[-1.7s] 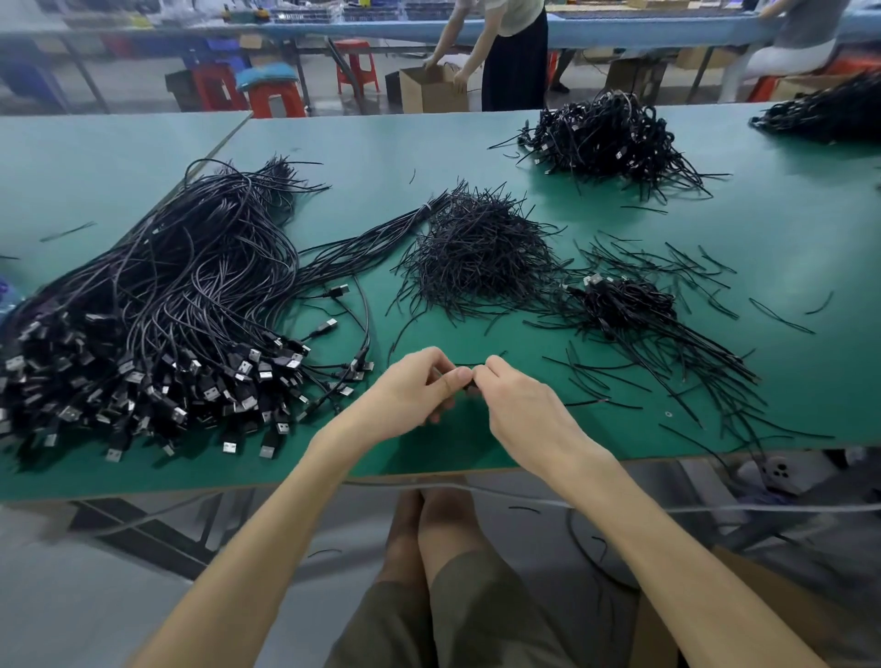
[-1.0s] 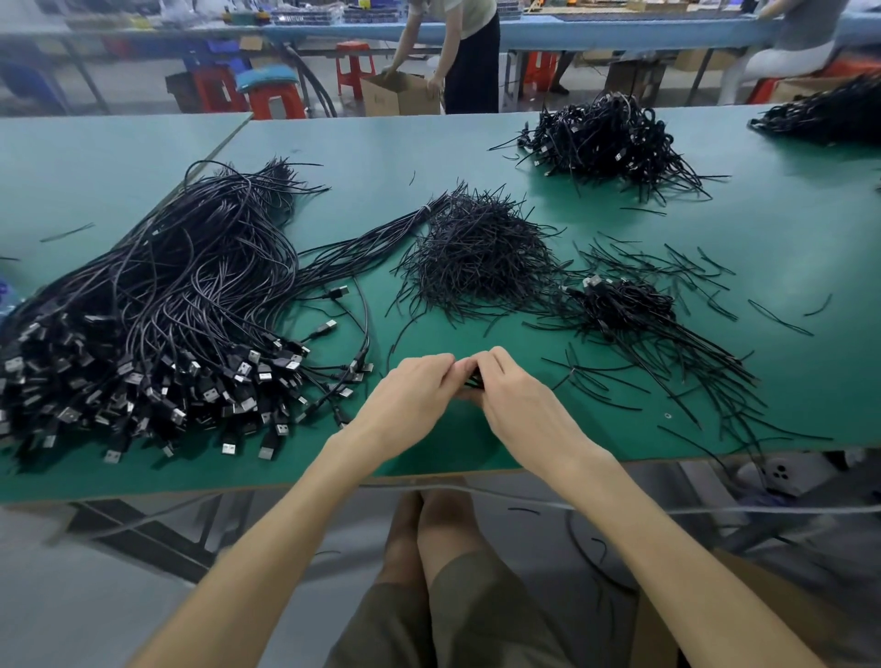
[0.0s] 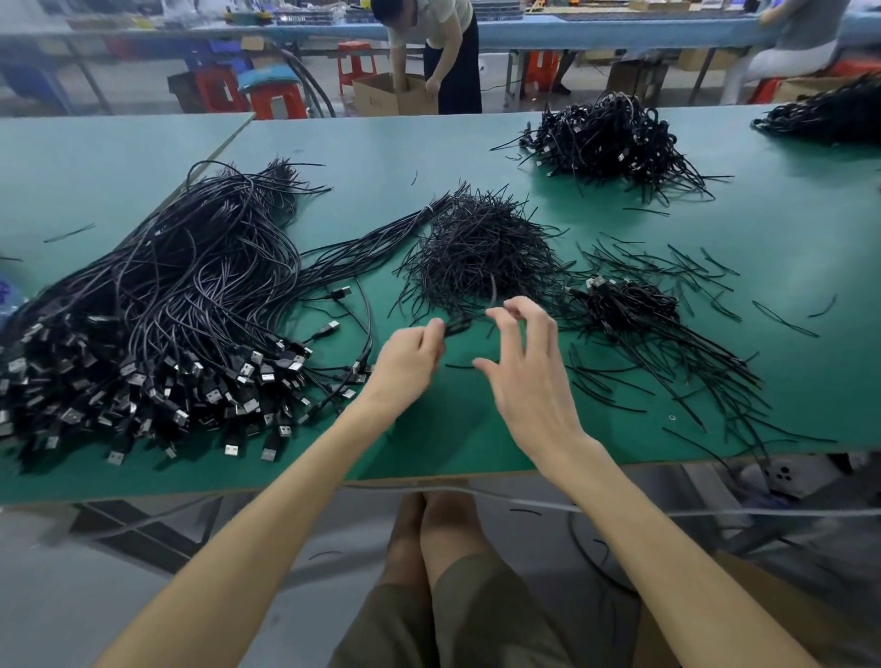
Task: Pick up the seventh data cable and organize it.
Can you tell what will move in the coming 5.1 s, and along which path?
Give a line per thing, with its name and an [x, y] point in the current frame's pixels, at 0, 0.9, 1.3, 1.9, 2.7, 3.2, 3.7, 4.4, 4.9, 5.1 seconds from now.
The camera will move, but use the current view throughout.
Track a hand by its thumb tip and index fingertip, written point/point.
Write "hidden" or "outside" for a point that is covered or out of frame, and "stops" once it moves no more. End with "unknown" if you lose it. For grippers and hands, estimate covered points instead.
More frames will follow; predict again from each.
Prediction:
black USB data cable: [449, 329] [455, 327] [477, 340] [475, 337] [482, 342] [489, 345] [490, 350] [490, 354] [492, 356] [498, 356]
black twist tie: [461, 366] [526, 328] [487, 347] [473, 352] [482, 358] [478, 362] [475, 363] [475, 360] stops
left hand: [435, 318]/[431, 359] [444, 316]/[435, 358] [468, 332]/[449, 360] [465, 326]/[445, 369] [471, 329]/[450, 375] [475, 331]/[449, 370] [476, 336]/[452, 382] [477, 332]/[479, 365] [476, 331]/[457, 377] [483, 335]/[473, 374]
right hand: [482, 361]/[500, 320] [522, 330]/[524, 336] [492, 344]/[494, 347] [478, 356]/[488, 352] [488, 354]/[523, 343] [479, 363]/[519, 350] [472, 372]/[478, 312] [468, 365]/[472, 337] [476, 371]/[479, 354] [488, 371]/[486, 357]

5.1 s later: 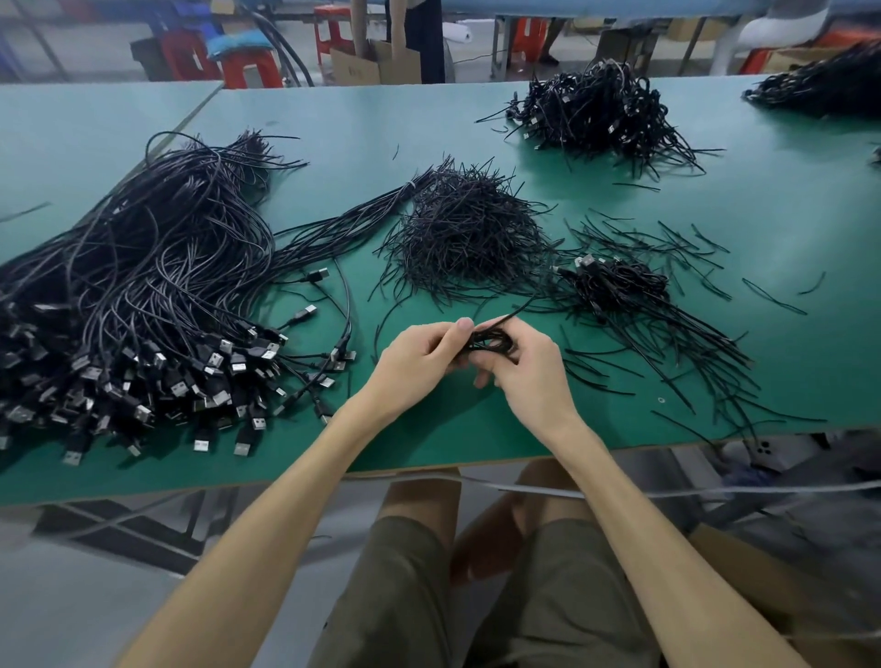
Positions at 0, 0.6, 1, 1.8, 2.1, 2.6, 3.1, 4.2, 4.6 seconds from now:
black USB data cable: [485, 340] [500, 333] [491, 332] [476, 324] [478, 322] [496, 342] [522, 295] [509, 341] [525, 327]
black twist tie: [468, 347] [484, 337] [476, 338] [470, 335] [478, 333] hidden hidden hidden hidden
left hand: [468, 319]/[459, 360] [468, 349]/[482, 308] [466, 342]/[466, 320] [463, 333]/[455, 337] [473, 331]/[466, 320] [499, 343]/[489, 319] [527, 299]/[505, 289] [496, 315]/[493, 364] [510, 316]/[512, 347]
right hand: [474, 356]/[472, 342] [486, 343]/[488, 338] [479, 342]/[480, 338] [478, 338]/[468, 351] [488, 338]/[482, 349] [502, 349]/[501, 352] [521, 336]/[504, 335] [507, 345]/[504, 352] [518, 348]/[508, 351]

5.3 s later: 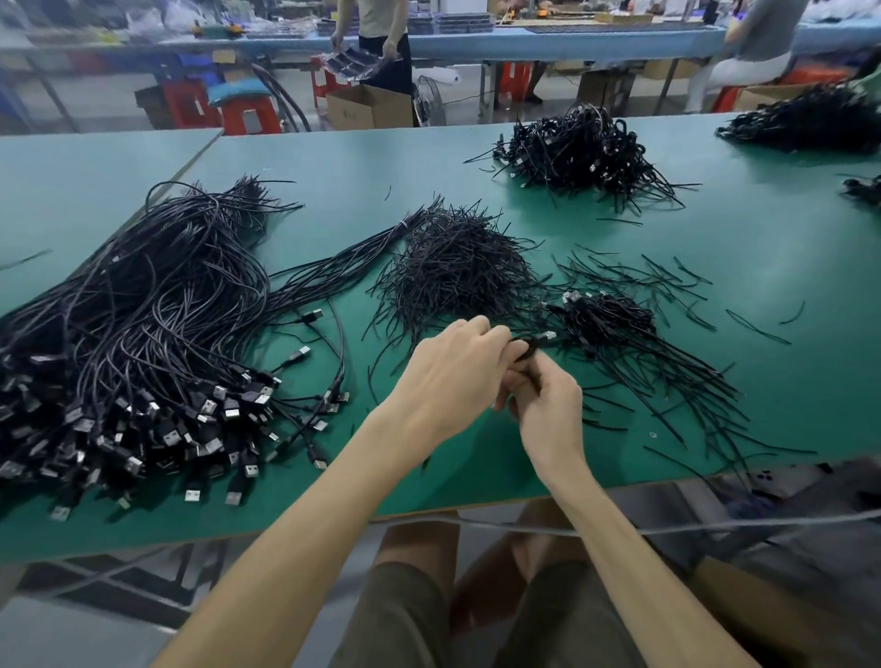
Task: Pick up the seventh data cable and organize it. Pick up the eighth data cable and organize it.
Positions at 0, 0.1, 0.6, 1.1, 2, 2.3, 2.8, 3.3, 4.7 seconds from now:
black USB data cable: [524, 346] [519, 345] [501, 349] [559, 301] hidden hidden hidden hidden hidden
black USB data cable: hidden hidden hidden [406, 344] [443, 357] [451, 350] [427, 357] [455, 393] [394, 365]
left hand: [518, 338]/[490, 361] [509, 332]/[485, 359] [498, 360]/[491, 351] [400, 342]/[390, 345] [451, 365]/[444, 379] [434, 340]/[440, 342] [389, 290]/[412, 315] [446, 408]/[439, 427] [358, 307]/[368, 315]
right hand: [514, 381]/[499, 383] [510, 379]/[499, 388] [513, 363]/[493, 372] [550, 305]/[555, 315] [472, 372]/[450, 320] [497, 360]/[469, 359] [450, 403]/[464, 415] [462, 360]/[499, 406] [439, 394]/[465, 428]

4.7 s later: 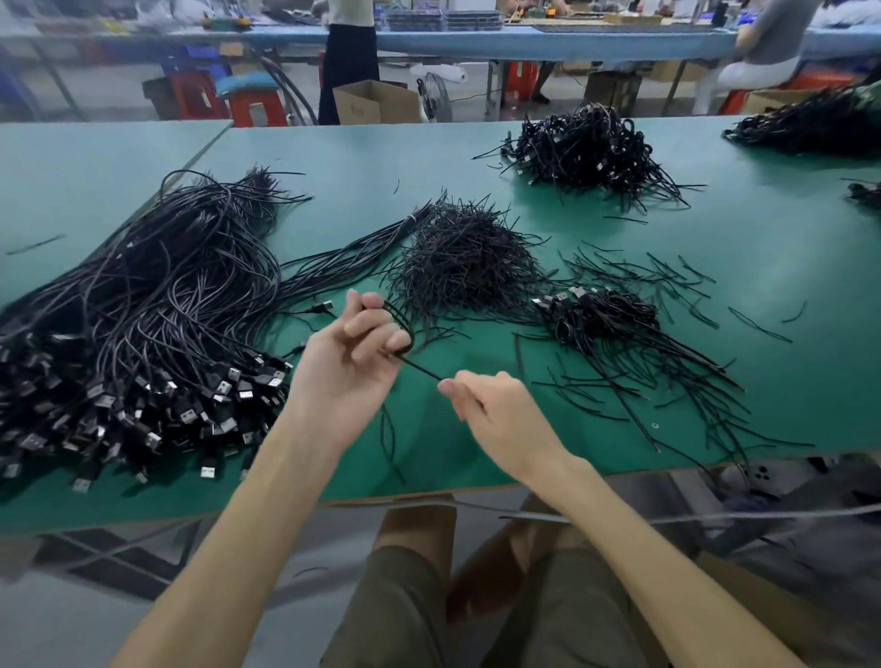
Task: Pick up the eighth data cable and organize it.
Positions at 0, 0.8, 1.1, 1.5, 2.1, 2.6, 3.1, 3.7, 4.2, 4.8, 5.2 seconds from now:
black USB data cable: [405, 350] [420, 357] [424, 351] [439, 349] [454, 371] [451, 379] [456, 380] [452, 381] [450, 386] [418, 340] [429, 343]
left hand: [371, 292]/[381, 299] [404, 330]/[439, 329] [383, 326]/[402, 341] [425, 344]/[448, 347] [446, 369]/[437, 366] [452, 382]/[443, 373] [450, 384]/[443, 384] [434, 386]/[432, 394] [448, 390]/[441, 411] [416, 342]/[422, 379] [424, 347]/[428, 383]
right hand: [448, 379]/[473, 414] [435, 374]/[433, 398] [415, 383]/[435, 367] [450, 378]/[454, 349] [456, 394]/[466, 367] [471, 401]/[459, 365] [491, 399]/[456, 373] [500, 403]/[461, 379] [485, 399]/[465, 391] [562, 389]/[578, 379] [564, 371]/[564, 372]

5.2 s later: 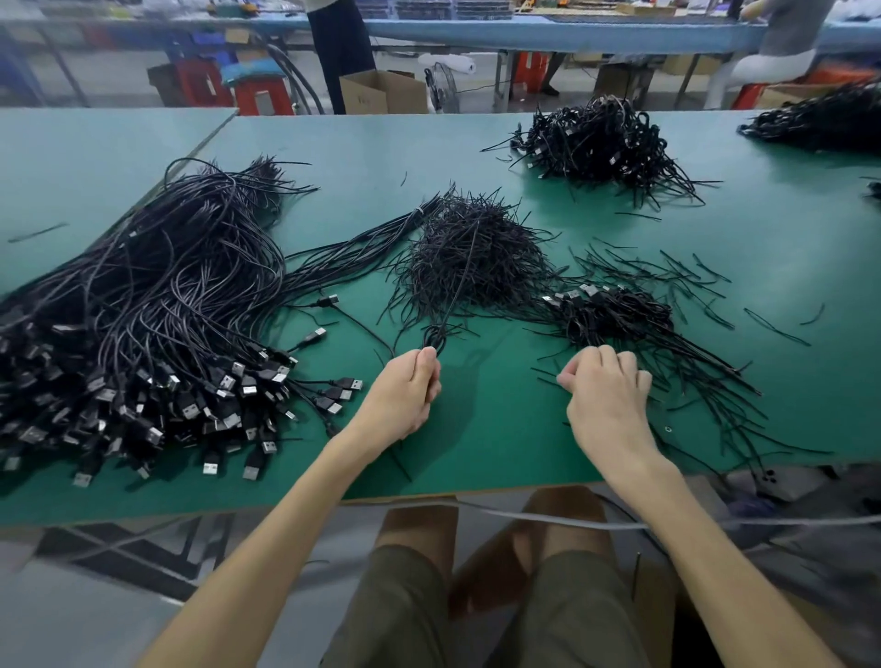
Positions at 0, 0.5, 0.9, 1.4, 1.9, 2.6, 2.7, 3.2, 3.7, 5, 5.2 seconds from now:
black USB data cable: [434, 342] [448, 349] [453, 353] [451, 357] [447, 364] [443, 367] [441, 367] [434, 364] [442, 369] [454, 373] [466, 368]
black twist tie: [549, 375] [445, 361] [446, 361] [440, 364] [434, 370] [429, 375] [427, 378] [423, 374] [428, 379] hidden hidden
left hand: [429, 346]/[433, 383] [439, 361]/[433, 391] [445, 354]/[443, 389] [433, 351]/[428, 395] [425, 364]/[415, 394] [419, 360]/[410, 397] [420, 358]/[427, 395] [415, 357]/[404, 392] [422, 356]/[405, 394] [437, 389]/[477, 341] [473, 383]/[500, 328]
right hand: [571, 372]/[571, 373] [450, 361]/[464, 359] [451, 356]/[470, 362] [441, 368]/[465, 365] [432, 373]/[431, 348] [422, 385]/[423, 346] [419, 391]/[421, 353] [428, 378]/[437, 360] [428, 382]/[436, 387] [476, 372]/[478, 386] [478, 374]/[459, 372]

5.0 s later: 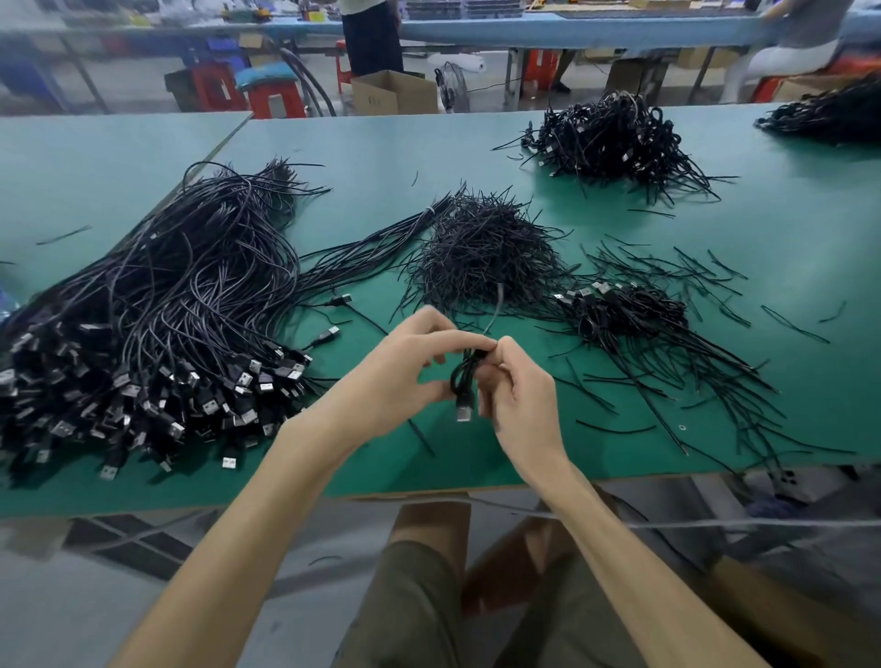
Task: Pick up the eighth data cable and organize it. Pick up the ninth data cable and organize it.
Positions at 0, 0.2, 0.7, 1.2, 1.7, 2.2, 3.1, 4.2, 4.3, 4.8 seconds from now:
black USB data cable: [467, 372] [479, 367] [503, 340] [491, 354] [470, 370] [498, 361] [470, 368] [613, 303] [612, 308] hidden
left hand: [451, 388]/[490, 340] [486, 382]/[512, 328] [508, 327]/[481, 333] [499, 364]/[503, 354] [483, 336]/[469, 345] [482, 361]/[500, 346] [481, 338]/[462, 376] [324, 344]/[312, 331] [321, 343]/[302, 328] [387, 335]/[364, 345]
right hand: [489, 371]/[491, 385] [491, 373]/[472, 371] [498, 353]/[496, 376] [501, 363]/[502, 382] [486, 363]/[485, 387] [501, 372]/[491, 376] [488, 364]/[492, 388] [610, 310]/[629, 305] [612, 321]/[629, 311] [589, 323]/[596, 297]

